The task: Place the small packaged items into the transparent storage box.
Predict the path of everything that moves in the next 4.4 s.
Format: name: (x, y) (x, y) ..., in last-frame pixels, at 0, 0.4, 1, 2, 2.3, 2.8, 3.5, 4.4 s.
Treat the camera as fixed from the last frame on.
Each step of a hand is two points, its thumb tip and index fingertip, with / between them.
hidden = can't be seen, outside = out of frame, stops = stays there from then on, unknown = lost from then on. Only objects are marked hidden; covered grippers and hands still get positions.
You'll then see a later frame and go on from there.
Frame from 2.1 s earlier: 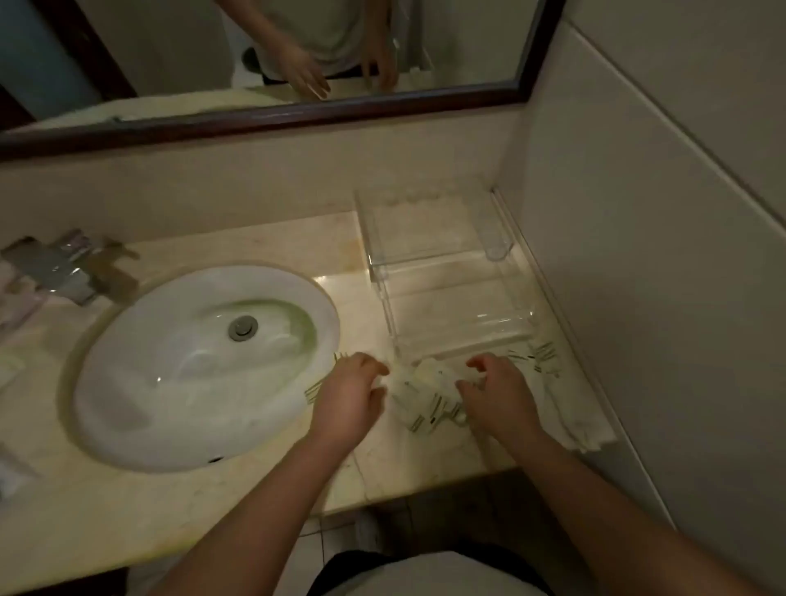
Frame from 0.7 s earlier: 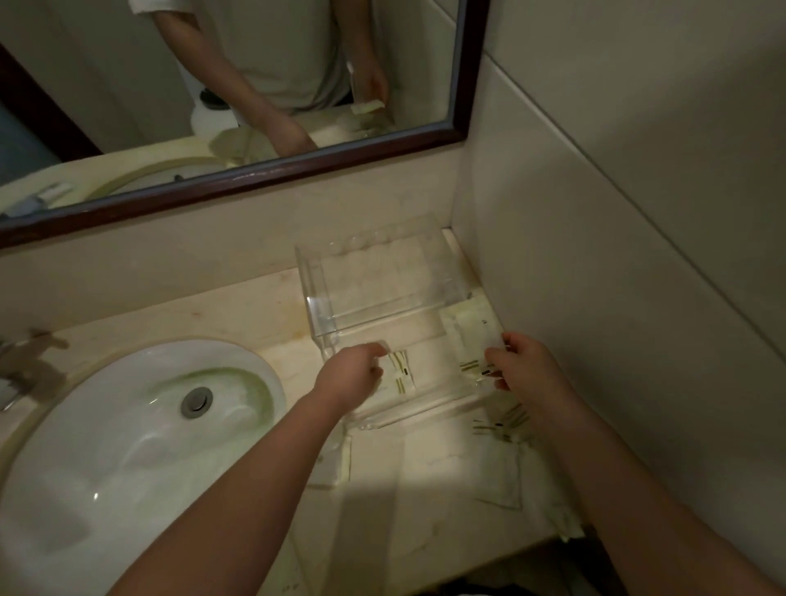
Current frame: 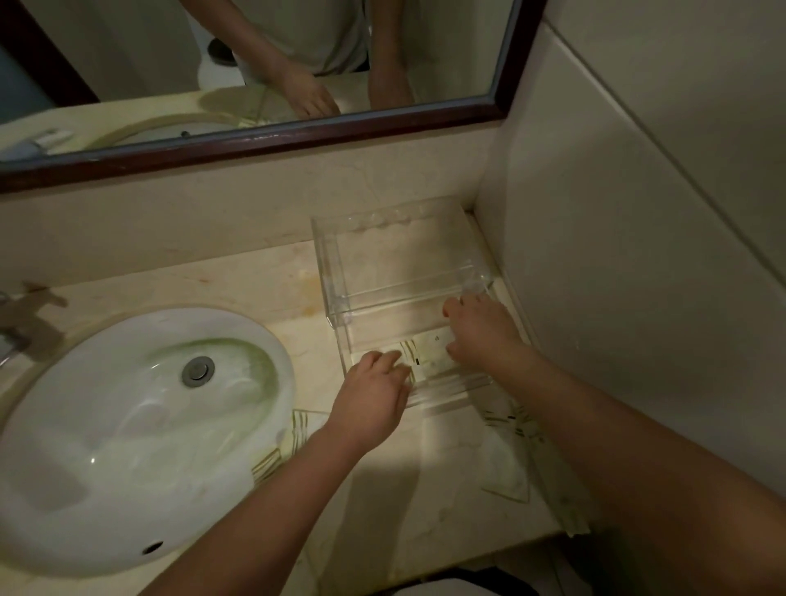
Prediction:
small white striped sachet: (309, 429) (323, 440) (340, 455) (391, 367) (386, 351) (383, 328) (379, 319) (375, 321)
small white striped sachet: (504, 457) (504, 457) (495, 444) (488, 446) (486, 381) (459, 319) (468, 319) (450, 335)
left hand: (406, 384)/(408, 370) (358, 403)/(371, 385) (318, 449)/(315, 443) (369, 363)/(365, 348) (380, 366)/(372, 364) (381, 344)/(384, 343) (395, 348)/(400, 332) (400, 366)/(403, 344)
right hand: (455, 340)/(450, 315) (455, 358)/(453, 345) (481, 467)/(500, 420) (480, 414)/(496, 421) (490, 351)/(495, 373) (484, 312)/(483, 310) (490, 323)/(483, 327) (471, 322)/(461, 322)

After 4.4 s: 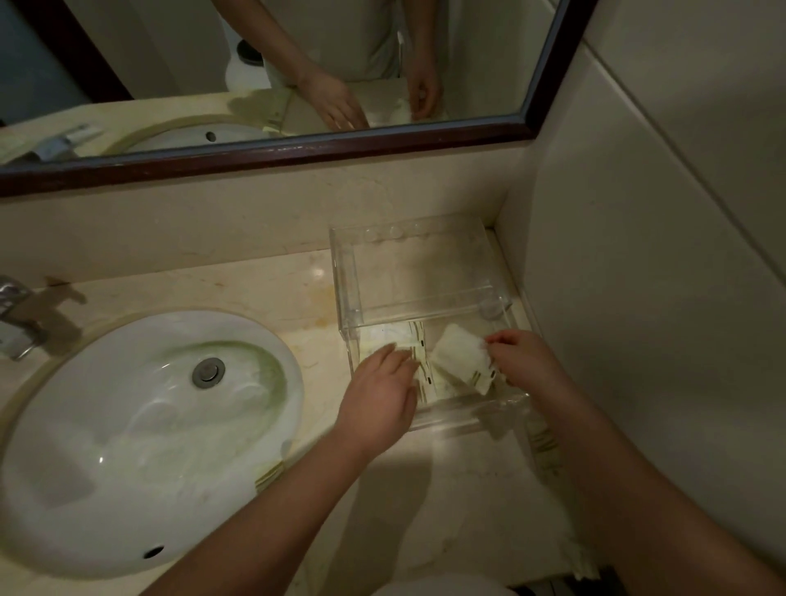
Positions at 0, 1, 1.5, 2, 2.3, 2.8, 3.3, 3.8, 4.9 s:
small white striped sachet: (464, 358) (449, 328) stops
long cream striped packet: (270, 477) (270, 477) (270, 477) (270, 477) (282, 516) (337, 562) (358, 420) (442, 379) (428, 390)
long cream striped packet: (559, 498) (559, 498) (559, 498) (559, 498) (525, 499) (451, 551) (448, 467) (534, 389) (431, 356)
left hand: (411, 387)/(415, 364) (429, 428)/(419, 390) (426, 398)/(410, 355) (343, 462)/(344, 432) (326, 560)/(268, 538) outside/(338, 595) (317, 430)/(321, 433) (410, 378)/(418, 377) (387, 349)/(384, 356)
right hand: (487, 346)/(477, 344) (465, 378)/(463, 352) (432, 393)/(440, 357) (540, 485)/(564, 469) (508, 503)/(524, 496) (450, 542)/(435, 530) (460, 449)/(446, 441) (554, 392)/(547, 387) (466, 339)/(478, 343)

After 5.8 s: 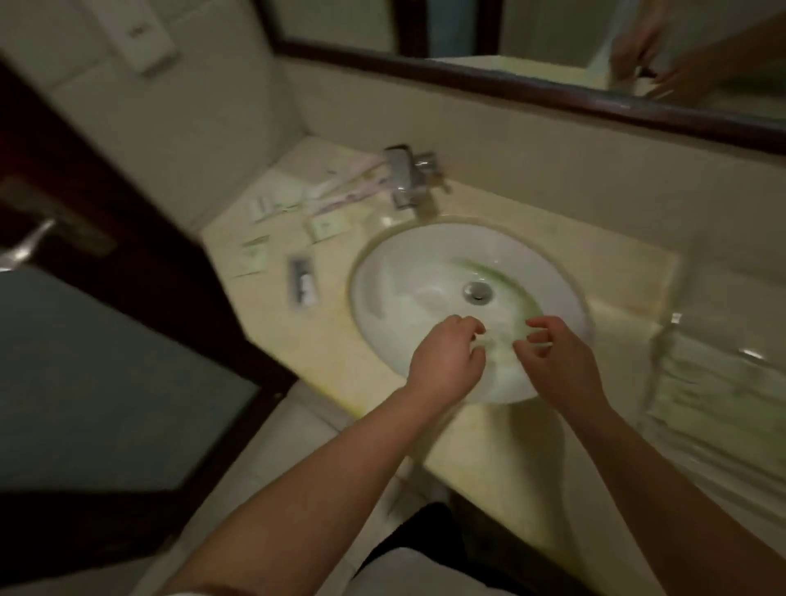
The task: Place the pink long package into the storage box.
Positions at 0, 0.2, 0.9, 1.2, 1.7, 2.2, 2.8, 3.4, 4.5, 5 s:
pink long toothbrush package: (348, 175) (348, 175) (348, 175) (343, 180) (354, 180) (310, 141) (423, 208) (633, 389) (759, 465) (731, 449)
long cream striped packet: hidden hidden (344, 165) (344, 165) (339, 155) (320, 151) (444, 244) (758, 528) (749, 387) (732, 375)
left hand: (479, 345)/(480, 329) (382, 318)/(384, 305) (258, 214)/(264, 209) (292, 187)/(300, 183) (314, 186)/(317, 183) (282, 157)/(284, 155) (370, 240)/(381, 229) (577, 414)/(582, 409) (720, 428)/(733, 430) (722, 428)/(728, 423)
right hand: (517, 346)/(526, 328) (432, 323)/(440, 307) (299, 229)/(311, 222) (331, 196)/(341, 189) (346, 183)/(345, 179) (332, 155)/(338, 154) (443, 254)/(435, 249) (748, 538)/(727, 522) outside/(765, 367) outside/(773, 386)

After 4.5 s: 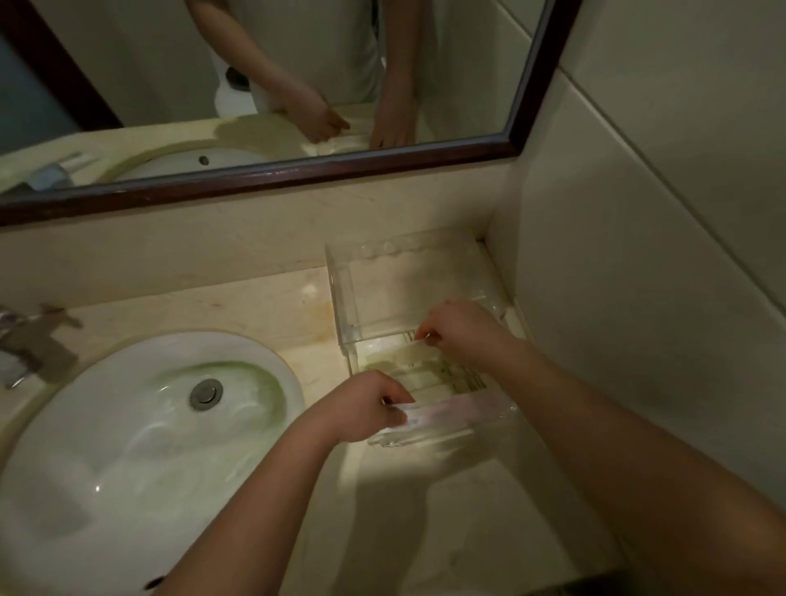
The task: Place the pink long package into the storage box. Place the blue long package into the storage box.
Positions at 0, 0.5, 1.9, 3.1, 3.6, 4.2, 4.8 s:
pink long toothbrush package: (445, 413) (428, 412) (441, 403) stops
long cream striped packet: (411, 356) (399, 355) (439, 336) stops
pink long toothbrush package: outside outside outside outside outside outside (216, 507)
blue razor in translucent package: outside outside outside outside outside outside (79, 583)
left hand: (402, 416)/(414, 406) (408, 410)/(412, 399) (420, 481)/(413, 417) outside outside outside (19, 591)/outside
right hand: (425, 335)/(414, 332) (434, 339)/(426, 341) (453, 432)/(484, 381) outside outside outside (170, 509)/(151, 543)

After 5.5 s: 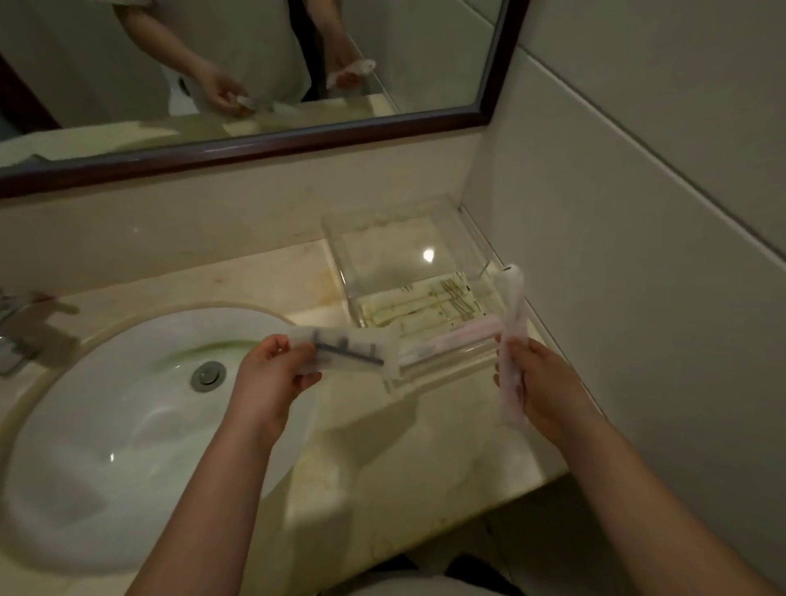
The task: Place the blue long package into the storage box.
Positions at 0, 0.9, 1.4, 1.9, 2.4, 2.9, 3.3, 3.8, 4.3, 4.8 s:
pink long toothbrush package: (512, 344) (499, 248) (443, 312) (430, 318) (438, 317) (442, 316) (442, 315) (445, 321) stops
blue razor in translucent package: (344, 351) (394, 291) (411, 289) (403, 296) (408, 300) (414, 299) (413, 296) (410, 308) (419, 305) (426, 305)
left hand: (311, 349)/(307, 346) (375, 294)/(374, 289) (399, 291)/(393, 282) (390, 293)/(392, 287) (390, 300)/(392, 296) (391, 300)/(397, 295) (391, 293)/(394, 288) (392, 309)/(393, 305) (398, 303)/(389, 303) (452, 337)/(419, 300)
right hand: (507, 339)/(491, 340) (499, 260)/(491, 267) (463, 307)/(446, 313) (441, 311)/(441, 314) (464, 310)/(458, 298) (475, 299)/(469, 295) (475, 297)/(470, 299) (467, 291)/(471, 289) (438, 296)/(456, 282) (442, 304)/(438, 292)

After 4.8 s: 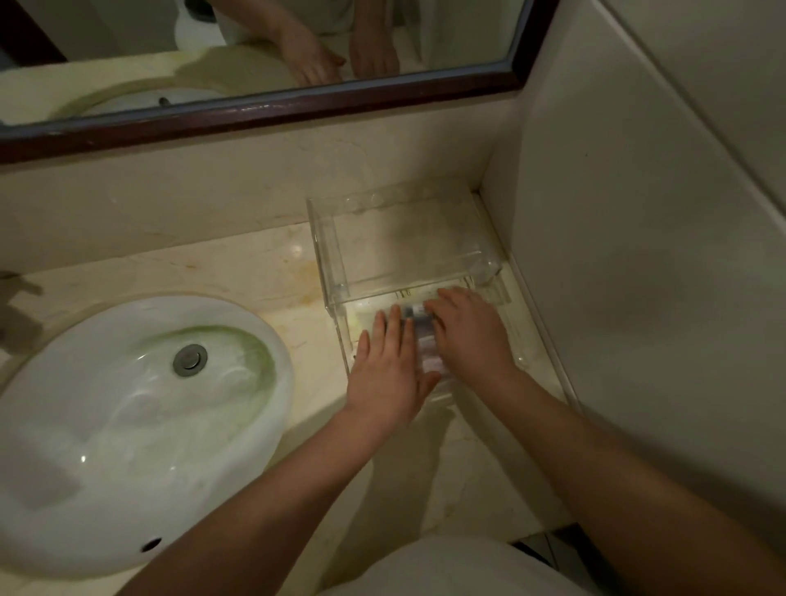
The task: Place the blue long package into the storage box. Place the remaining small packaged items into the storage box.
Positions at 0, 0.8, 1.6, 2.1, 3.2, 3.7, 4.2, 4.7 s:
cream sachet with stripes and logo: hidden outside outside outside (260, 430) (387, 329) (389, 316) (395, 304)
cream sachet with stripes and logo: hidden outside outside outside (419, 432) (482, 334) (456, 308) (451, 302)
left hand: (439, 367)/(408, 314) (112, 508)/(99, 475) outside outside (234, 434)/(230, 428) (362, 337)/(360, 326) (368, 317)/(355, 309) (378, 299)/(351, 301)
right hand: (434, 320)/(432, 303) (167, 449)/(168, 412) outside outside (425, 457)/(422, 426) (502, 331)/(491, 331) (468, 279)/(467, 277) (466, 271)/(472, 266)

